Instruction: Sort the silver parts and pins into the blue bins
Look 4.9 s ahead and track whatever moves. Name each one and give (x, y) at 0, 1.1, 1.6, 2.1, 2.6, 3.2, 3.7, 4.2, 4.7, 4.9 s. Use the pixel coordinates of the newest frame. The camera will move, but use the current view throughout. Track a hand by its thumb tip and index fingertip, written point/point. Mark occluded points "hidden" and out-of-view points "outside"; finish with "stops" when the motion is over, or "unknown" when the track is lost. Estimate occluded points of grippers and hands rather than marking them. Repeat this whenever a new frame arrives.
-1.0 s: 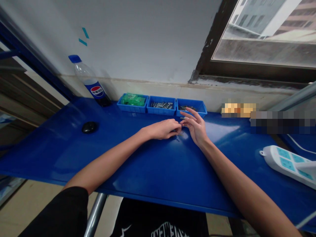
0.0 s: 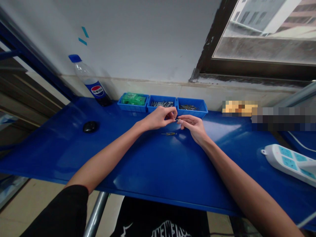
thin metal pin: (167, 134) (172, 130) (171, 126) (172, 124) (172, 125) (172, 124) (177, 119) (176, 122) hidden hidden
thin metal pin: (171, 135) (171, 135) (171, 135) (171, 135) (171, 135) (171, 135) (171, 135) (171, 135) (173, 129) (173, 127)
left hand: (175, 121)/(175, 120) (167, 130)/(170, 131) (171, 122)/(174, 123) (175, 121)/(174, 119) (171, 124)/(172, 122) (170, 124)/(170, 126) (175, 122)/(174, 117) (174, 125)/(173, 120) (168, 129)/(169, 130) (170, 127)/(170, 128)
right hand: (179, 122)/(178, 119) (186, 117)/(186, 111) (185, 118)/(183, 113) (178, 124)/(177, 119) (182, 120)/(182, 113) (184, 119)/(185, 109) (182, 119)/(180, 114) (182, 120)/(179, 120) (191, 116)/(188, 107) (191, 116)/(188, 109)

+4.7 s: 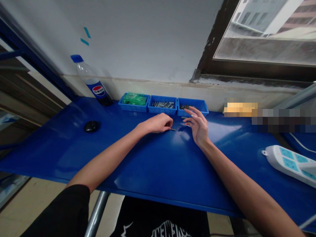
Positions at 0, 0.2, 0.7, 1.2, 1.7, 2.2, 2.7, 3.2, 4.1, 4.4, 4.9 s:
thin metal pin: (173, 130) (174, 128) (179, 123) (178, 123) hidden hidden hidden hidden hidden hidden hidden
left hand: (169, 129)/(169, 130) (170, 127)/(170, 129) (179, 125)/(175, 122) (178, 124)/(176, 121) (176, 117)/(170, 125) (173, 121)/(167, 128) (172, 121)/(170, 126) (176, 124)/(174, 121) (164, 115)/(165, 114) (164, 120)/(167, 119) (164, 121)/(166, 120)
right hand: (192, 116)/(189, 108) (192, 116)/(189, 109) (187, 116)/(184, 114) (182, 118)/(179, 121) (192, 116)/(190, 113) (191, 119)/(190, 122) (181, 121)/(182, 123) (176, 126)/(176, 120) (176, 124)/(175, 123) (175, 125)/(175, 126) (172, 125)/(180, 134)

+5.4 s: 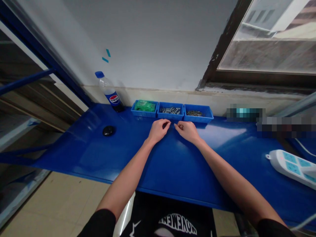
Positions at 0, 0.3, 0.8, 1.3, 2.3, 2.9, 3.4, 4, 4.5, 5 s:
blue plastic bin: (170, 111) (170, 111) (170, 111) (170, 111) (172, 112) (171, 113) (172, 116) stops
bunch of silver cylindrical parts: (171, 111) (171, 111) (171, 111) (171, 111) (175, 110) (173, 113) (175, 116) (177, 123) (178, 126) (180, 135)
left hand: (171, 123)/(172, 124) (172, 124)/(173, 125) (172, 126)/(172, 127) (172, 127)/(172, 128) (167, 116)/(172, 114) (169, 120)/(172, 122) (172, 126)/(172, 125) (177, 125)/(170, 126) (175, 127)/(170, 129) (173, 130)/(170, 131)
right hand: (176, 125)/(181, 131) (179, 125)/(183, 131) (180, 126)/(183, 130) (180, 125)/(183, 130) (179, 124)/(183, 130) (183, 118)/(183, 117) (183, 121)/(183, 107) (183, 123)/(179, 110) (183, 122)/(180, 111) (183, 123)/(180, 113)

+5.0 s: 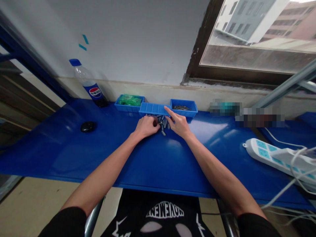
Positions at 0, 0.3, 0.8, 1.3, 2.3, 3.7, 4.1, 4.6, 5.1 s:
blue plastic bin: (184, 108) (184, 108) (184, 108) (184, 108) (183, 108) (142, 108) (142, 109) (147, 112) (155, 113)
left hand: (158, 125)/(156, 127) (158, 120)/(157, 120) (162, 123)/(163, 115) (157, 119)/(158, 120) (161, 125)/(161, 120) (138, 105)/(132, 93) (141, 107)/(134, 93) (149, 109)/(140, 94) (161, 115)/(150, 95)
right hand: (167, 118)/(164, 107) (168, 117)/(165, 108) (171, 116)/(167, 106) (175, 109)/(172, 100) (178, 111)/(180, 110) (160, 128)/(166, 118) (163, 123)/(167, 114) (165, 123)/(167, 112) (168, 123)/(166, 117)

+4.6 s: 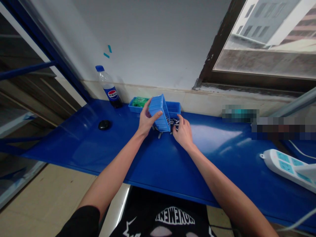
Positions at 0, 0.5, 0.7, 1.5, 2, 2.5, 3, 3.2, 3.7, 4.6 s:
blue plastic bin: (160, 114) (167, 115) (170, 114) (175, 113) (188, 103) (195, 112) stops
blue plastic bin: (137, 105) (137, 105) (137, 105) (137, 105) (137, 105) (137, 105) (137, 105) (137, 105) (132, 102) (155, 106)
bunch of green plastic bags: (140, 102) (140, 102) (140, 102) (140, 102) (140, 102) (140, 102) (140, 102) (140, 102) (134, 98) hidden
left hand: (163, 112)/(154, 97) (173, 118)/(162, 99) (177, 118)/(166, 98) (164, 103)/(164, 97) (168, 118)/(160, 109) (174, 123)/(166, 113) (166, 118)/(164, 112) (150, 115)/(153, 118) (148, 115)/(149, 116) (164, 123)/(149, 94)
right hand: (175, 126)/(178, 116) (178, 126)/(176, 120) (178, 126)/(176, 120) (178, 122)/(178, 120) (193, 113)/(191, 111) (188, 119)/(191, 114) (182, 116)/(181, 111) (160, 112)/(158, 109) (144, 107)/(145, 108) (171, 102)/(158, 104)

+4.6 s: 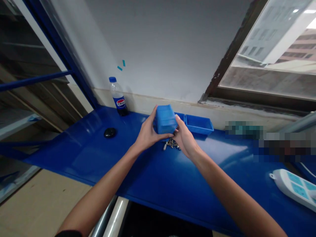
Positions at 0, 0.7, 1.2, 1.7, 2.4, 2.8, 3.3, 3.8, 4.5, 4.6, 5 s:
blue plastic bin: (166, 119) (181, 127) (170, 120) (147, 117) (143, 115) (146, 115) stops
bunch of green plastic bags: hidden (172, 142) (177, 135) (168, 136) (168, 136) (167, 135) (174, 136) stops
small green plastic bag: hidden hidden hidden (185, 169) (185, 169) (185, 169) (184, 157) hidden hidden hidden hidden
small green plastic bag: hidden hidden (156, 149) (156, 149) (156, 149) (156, 150) (146, 133) hidden hidden hidden hidden
left hand: (173, 136)/(159, 106) (182, 139)/(182, 115) (172, 129)/(167, 112) (144, 115)/(142, 110) (149, 123)/(149, 118) (160, 128)/(162, 123) (169, 132)/(171, 124) (160, 121)/(159, 115) (163, 123)/(163, 117) stops
right hand: (181, 116)/(167, 116) (194, 129)/(187, 129) (189, 135)/(187, 126) (176, 131)/(173, 125) (154, 122)/(151, 118) (168, 142)/(169, 137) (180, 156)/(189, 153) (179, 122)/(183, 123) (196, 125)/(190, 119) (196, 127)/(189, 121) (195, 130)/(192, 125)

